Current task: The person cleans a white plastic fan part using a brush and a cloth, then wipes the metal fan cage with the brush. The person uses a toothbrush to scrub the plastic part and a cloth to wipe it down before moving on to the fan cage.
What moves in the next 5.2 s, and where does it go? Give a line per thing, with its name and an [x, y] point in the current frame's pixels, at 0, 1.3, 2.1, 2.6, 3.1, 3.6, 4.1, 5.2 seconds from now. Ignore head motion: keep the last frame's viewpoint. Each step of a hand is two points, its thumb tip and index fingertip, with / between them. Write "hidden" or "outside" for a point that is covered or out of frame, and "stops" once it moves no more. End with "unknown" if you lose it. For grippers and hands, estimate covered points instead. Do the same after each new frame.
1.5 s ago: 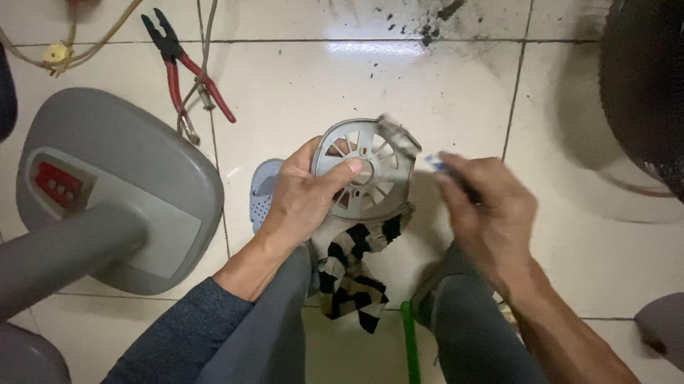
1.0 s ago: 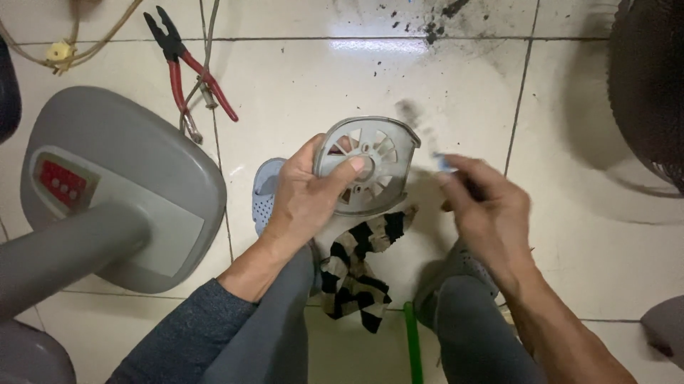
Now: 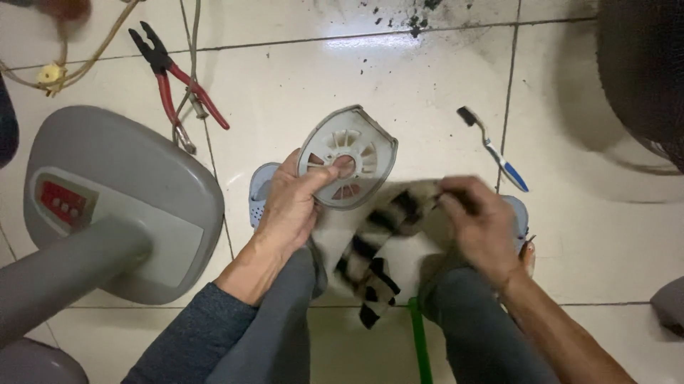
white plastic fan motor cover: [346, 160] [374, 192] [375, 203] [365, 206] [367, 217] [365, 206] [381, 200] [372, 198]
black and beige striped cloth: [383, 243] [419, 217] [402, 241] [410, 236] [412, 245] [411, 248] [416, 246] [410, 250]
left hand: [339, 174]/[328, 157] [368, 184]/[362, 165] [381, 196]/[378, 185] [369, 199]/[363, 179] [371, 213]/[370, 199] [366, 205]/[362, 191] [372, 201]/[364, 172] [378, 204]/[394, 170]
right hand: [441, 200]/[435, 184] [448, 169]/[446, 152] [407, 160]/[407, 162] [426, 181]/[420, 168] [423, 191]/[412, 177] [436, 191]/[422, 180] [442, 183]/[438, 163] [405, 178]/[398, 169]

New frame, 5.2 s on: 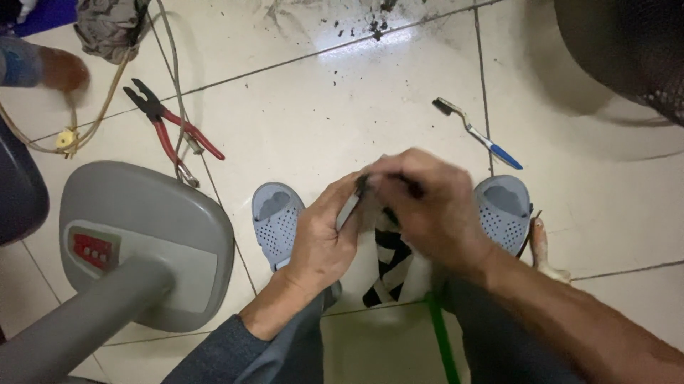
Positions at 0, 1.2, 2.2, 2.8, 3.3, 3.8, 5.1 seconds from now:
white plastic fan motor cover: [353, 203] [354, 194] [349, 164] [331, 176] [342, 191] [317, 181] [293, 192]
black and beige striped cloth: [389, 247] [383, 242] [391, 241] [382, 233] [379, 266] [381, 228] [344, 172]
left hand: [360, 208]/[368, 173] [359, 205]/[363, 167] [356, 223]/[301, 137] [287, 156]/[344, 143] [313, 164]/[370, 173] [281, 150]/[326, 158] [300, 159]/[322, 170]
right hand: [372, 180]/[363, 173] [381, 178]/[378, 167] [409, 181]/[403, 162] [410, 168]/[415, 154] [348, 170]/[348, 170] [401, 160]/[407, 156] [334, 228]/[320, 204]

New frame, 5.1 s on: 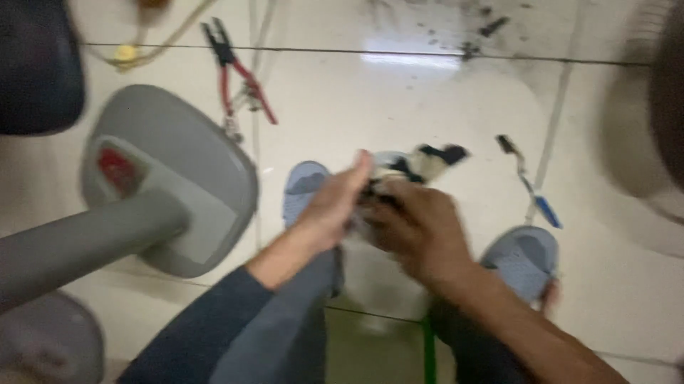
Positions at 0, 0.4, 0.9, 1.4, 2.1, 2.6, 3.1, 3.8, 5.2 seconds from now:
white plastic fan motor cover: [383, 176] [380, 232] [286, 156] [245, 123] [323, 159] [323, 159] [323, 159] [323, 159] [299, 209]
black and beige striped cloth: [411, 173] [416, 221] [424, 275] stops
wire fan cage with open hub: [668, 101] [668, 101] [668, 101] [668, 101] outside outside outside stops
black plastic ring nut: hidden hidden hidden hidden outside outside outside [620, 266] hidden
left hand: [383, 146]/[383, 164] [360, 158]/[368, 174] unknown
right hand: [383, 223]/[380, 196] [427, 193]/[422, 173] [476, 229]/[466, 214] [586, 309]/[614, 305] outside outside outside [599, 289]/[662, 248] [398, 283]/[389, 218]

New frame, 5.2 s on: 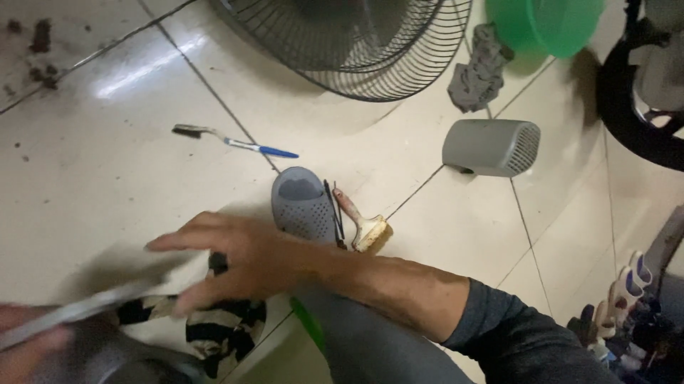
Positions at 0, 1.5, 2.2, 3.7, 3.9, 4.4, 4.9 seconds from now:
white plastic fan motor cover: [80, 309] [462, 190] stops
blue and white toothbrush: [236, 143] [236, 143] [236, 143] [297, 112] [306, 91] [323, 94] [323, 94]
wire fan cage with open hub: [353, 32] [353, 32] outside outside [7, 120] outside [93, 102]
wooden-handled paintbrush: [363, 224] [363, 224] [363, 224] [363, 224] [363, 224] [358, 199] [406, 213]
left hand: [66, 334]/[69, 317] [252, 263]/[246, 221] [235, 249]/[226, 210] outside outside outside outside
right hand: [185, 310]/[149, 251] [515, 91]/[530, 89] [489, 49]/[499, 35] [311, 125]/[308, 109] [310, 113]/[318, 99] [374, 209]/[377, 198] [410, 219]/[415, 216]

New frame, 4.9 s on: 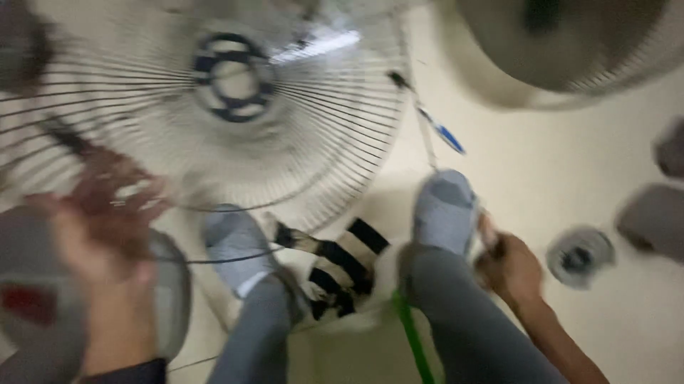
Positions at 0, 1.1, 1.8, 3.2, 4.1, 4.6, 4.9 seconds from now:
wire fan cage with open hub: [230, 80] [225, 16] [213, 13] outside outside [199, 14] outside
wooden-handled paintbrush: [489, 243] [280, 34] [255, 120] [217, 50] [220, 18] [461, 23] [473, 95]
left hand: [37, 206]/[103, 156] outside/[98, 116] [9, 137]/[100, 113] [58, 132]/[126, 106] [71, 143]/[130, 113] [50, 171]/[113, 137] outside/[47, 115]
right hand: [482, 251]/[487, 249] [253, 101]/[253, 90] [240, 147]/[252, 156] [186, 79]/[173, 77] [184, 53]/[185, 59] [471, 10]/outside [506, 40]/[497, 7]

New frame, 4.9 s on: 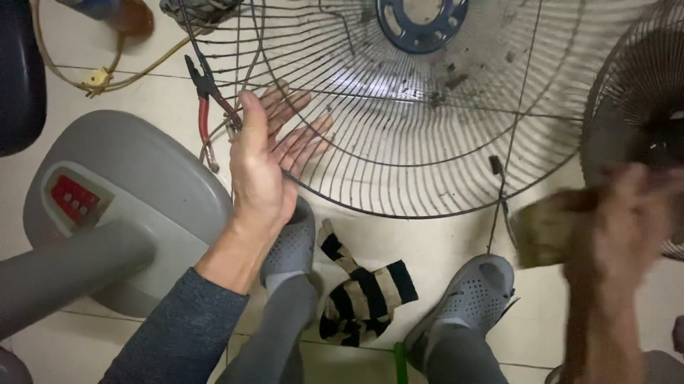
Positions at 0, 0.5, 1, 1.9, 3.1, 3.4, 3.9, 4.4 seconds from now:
wire fan cage with open hub: [421, 43] [451, 60] [427, 61] [459, 56] [470, 69] [467, 68] [470, 77] [467, 75]
wooden-handled paintbrush: [566, 224] [563, 229] [636, 176] [388, 141] [451, 121] [488, 112] [498, 97] [464, 99]
left hand: [250, 100]/[297, 90] [264, 85]/[307, 88] [244, 90]/[297, 95] [283, 103]/[334, 98] [305, 121]/[348, 116] [300, 125]/[342, 116] [312, 127]/[353, 122] [319, 133]/[360, 130]
right hand: [629, 200]/[634, 172] [570, 175]/[578, 158] [636, 159]/[650, 135] [380, 166]/[393, 178] [439, 128]/[452, 129] [469, 115]/[471, 115] [473, 87]/[479, 102] [453, 98]/[455, 114]

